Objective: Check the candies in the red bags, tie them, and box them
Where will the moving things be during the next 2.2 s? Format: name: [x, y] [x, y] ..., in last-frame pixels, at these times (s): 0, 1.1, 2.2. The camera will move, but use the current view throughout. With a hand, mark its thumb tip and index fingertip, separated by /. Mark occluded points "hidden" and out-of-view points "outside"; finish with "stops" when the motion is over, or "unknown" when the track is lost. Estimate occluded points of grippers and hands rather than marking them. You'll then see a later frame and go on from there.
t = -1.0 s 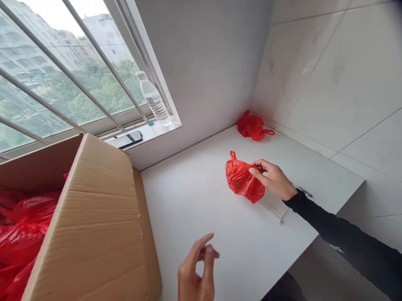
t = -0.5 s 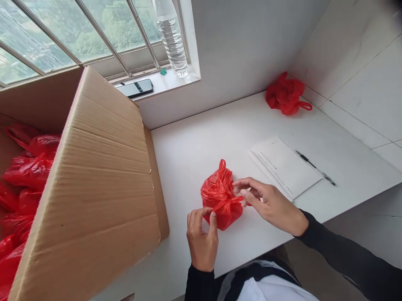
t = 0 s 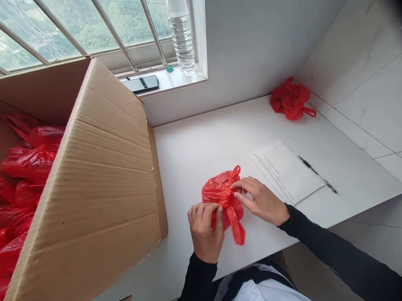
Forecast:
red plastic candy bag: [223, 198] [228, 200] [235, 199]
left hand: [218, 209]/[220, 209] [223, 208]/[221, 193] [230, 207]/[220, 200]
right hand: [239, 193]/[233, 191] [244, 193]/[247, 197] [293, 217]/[300, 195]

